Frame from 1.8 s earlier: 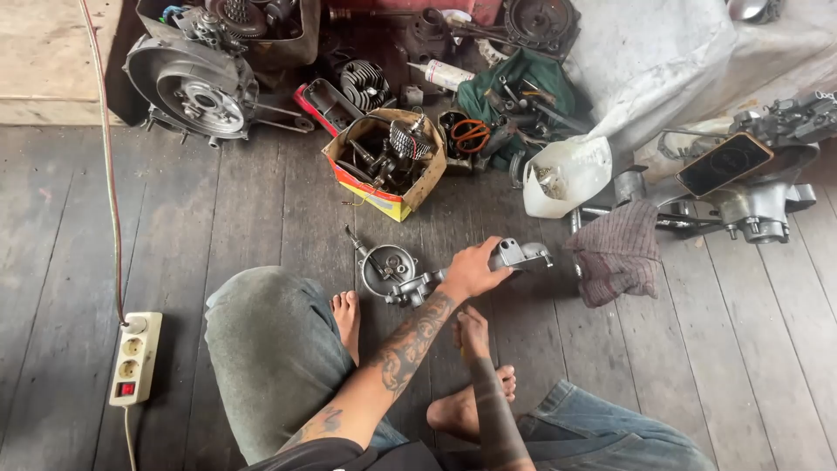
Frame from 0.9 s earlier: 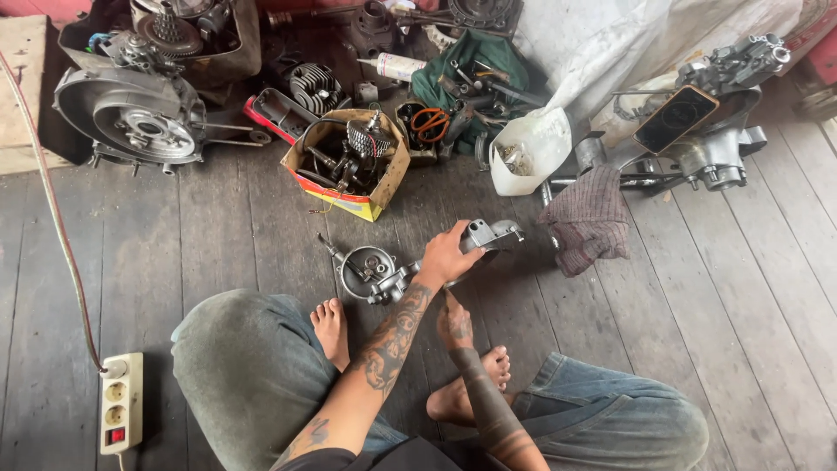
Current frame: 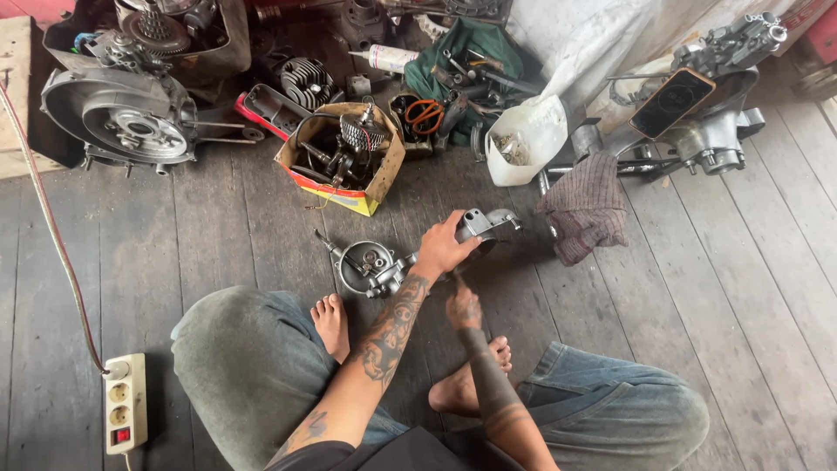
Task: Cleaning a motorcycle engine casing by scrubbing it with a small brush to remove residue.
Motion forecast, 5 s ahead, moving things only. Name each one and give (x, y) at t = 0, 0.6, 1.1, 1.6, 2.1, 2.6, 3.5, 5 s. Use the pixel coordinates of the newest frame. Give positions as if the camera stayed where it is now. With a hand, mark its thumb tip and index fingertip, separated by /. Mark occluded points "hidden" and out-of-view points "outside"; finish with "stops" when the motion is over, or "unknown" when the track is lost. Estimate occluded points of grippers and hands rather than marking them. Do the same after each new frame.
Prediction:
right hand: (455, 292)/(456, 290) (446, 296)/(445, 288) (440, 295)/(434, 293) (449, 294)/(447, 285) (441, 287)/(439, 290) (438, 288)/(435, 296) (440, 282)/(430, 299) (437, 294)/(431, 287)

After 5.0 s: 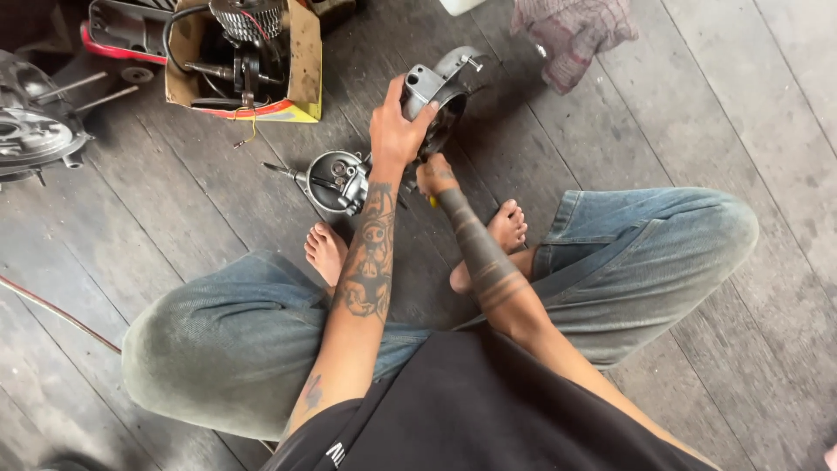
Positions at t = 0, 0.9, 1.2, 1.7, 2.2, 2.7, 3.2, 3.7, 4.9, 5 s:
silver engine casing half: (432, 120) (421, 121) (424, 114) (422, 116) (419, 116) (416, 107) (413, 105) (407, 112) (407, 106) (408, 105)
small yellow brush: (426, 181) (440, 161) (441, 160) (462, 144) (461, 139) (424, 133) (418, 135) (424, 156) (441, 113) (441, 100)
left hand: (433, 110)/(407, 79) (423, 95)/(401, 69) (419, 96)/(402, 65) (419, 99)/(401, 67) (416, 99)/(398, 67) (414, 81)/(388, 57) (408, 77)/(382, 55) (406, 80)/(380, 57) (399, 79)/(371, 57) (401, 78)/(370, 56)
right hand: (427, 171)/(420, 165) (443, 179)/(446, 180) (459, 176)/(441, 157) (461, 152)/(453, 143) (463, 149)/(459, 135) (429, 136)/(419, 144) (423, 140)/(425, 152) (433, 150)/(435, 162) (448, 110)/(448, 121) (449, 102)/(449, 112)

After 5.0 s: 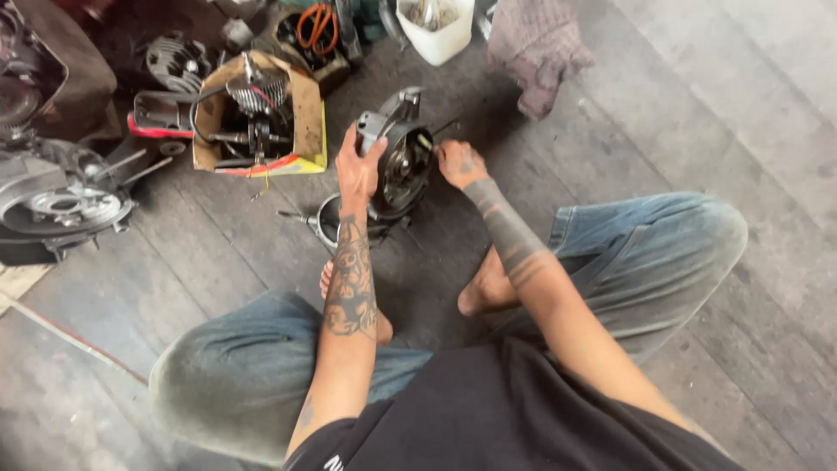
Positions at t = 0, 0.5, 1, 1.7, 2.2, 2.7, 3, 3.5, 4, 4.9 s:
small yellow brush: (433, 149) (434, 157) (435, 165) stops
left hand: (386, 137)/(360, 120) (387, 138)/(364, 120) (387, 141)/(360, 124) (390, 142)/(365, 125) (395, 144)/(367, 127) (389, 148)/(366, 129) stops
right hand: (440, 150)/(443, 159) (437, 149)/(440, 151) (440, 165)/(446, 158) (438, 159)/(439, 171) (442, 162)/(443, 171) (442, 164)/(444, 174) stops

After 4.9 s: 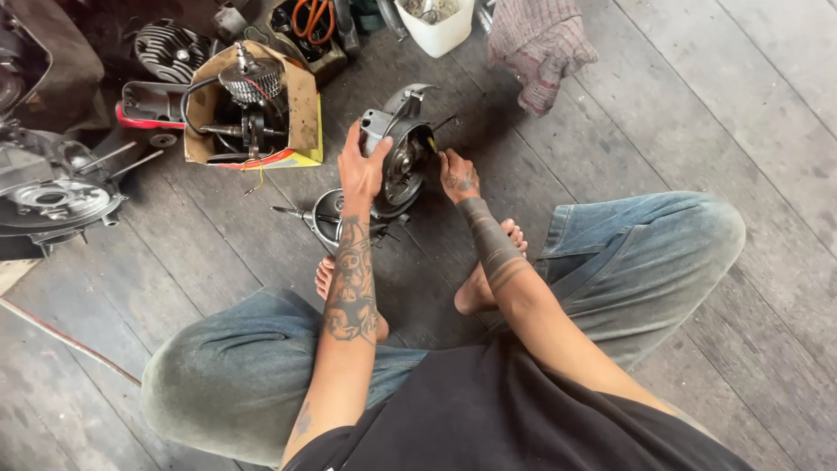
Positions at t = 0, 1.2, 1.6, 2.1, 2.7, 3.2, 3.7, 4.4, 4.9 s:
small yellow brush: (437, 152) (434, 160) (436, 157) (441, 156) (436, 174) (418, 202) (417, 190) (428, 185) (431, 189)
right hand: (442, 153)/(442, 165) (437, 162)/(439, 173) (441, 158)/(440, 170) (443, 159)/(445, 160) (437, 179)/(443, 182) (424, 208)/(429, 213) (419, 192)/(423, 195) (424, 187)/(426, 188) (431, 192)/(436, 195)

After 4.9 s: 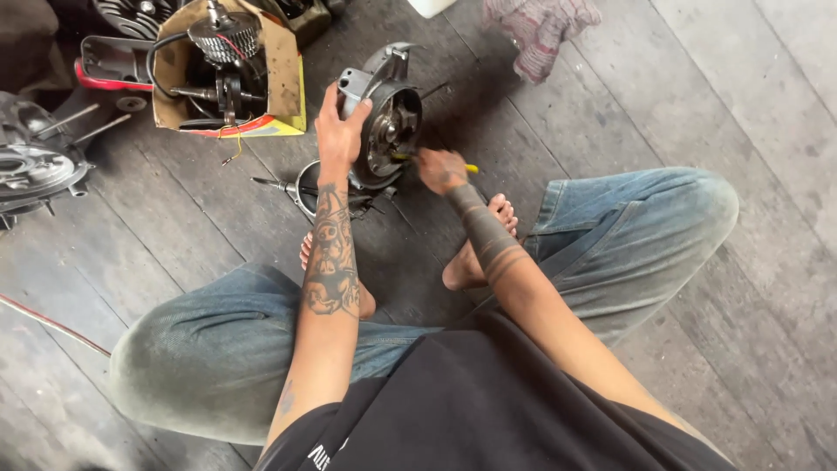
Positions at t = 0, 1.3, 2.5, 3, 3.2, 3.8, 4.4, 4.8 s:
silver engine casing half: (382, 120) (391, 86) (371, 140) (367, 144) (364, 148) (368, 145) (370, 140) (371, 137)
small yellow brush: (418, 157) (452, 99) (443, 95) (432, 102) (428, 105) (415, 184) (420, 165) (397, 150)
left hand: (371, 100)/(347, 79) (361, 169)/(328, 114) (293, 188)/(240, 132) (323, 168)/(322, 155) (316, 172)/(319, 159) (316, 169)/(326, 156) (316, 167)/(328, 154) (326, 163)/(334, 154)
right hand: (418, 160)/(424, 163) (434, 85)/(442, 74) (414, 110)/(427, 88) (412, 121)/(422, 84) (407, 124)/(414, 82) (425, 202)/(413, 181) (430, 177)/(417, 158) (420, 174)/(405, 154)

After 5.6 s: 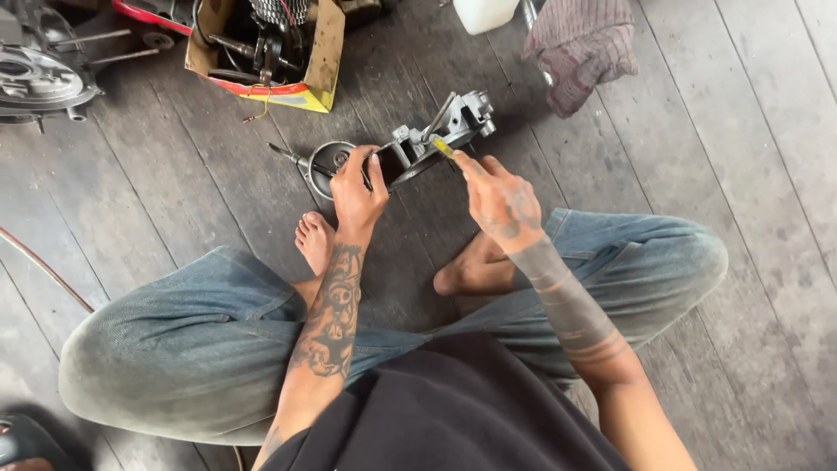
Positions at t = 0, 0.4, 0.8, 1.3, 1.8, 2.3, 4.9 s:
small yellow brush: (450, 153) (437, 156) (441, 155) (453, 163) (444, 152) (459, 176) (432, 140)
left hand: (370, 156)/(378, 148) (374, 157)/(382, 148) (374, 155)/(382, 148) (371, 156)/(379, 149) (369, 156)/(377, 150) (362, 152)/(372, 147) (355, 146)/(363, 143)
right hand: (472, 179)/(456, 156) (463, 185)/(443, 163) (470, 183)/(449, 162) (485, 182)/(460, 163) (473, 175)/(449, 154) (485, 192)/(465, 175) (470, 152)/(442, 140)

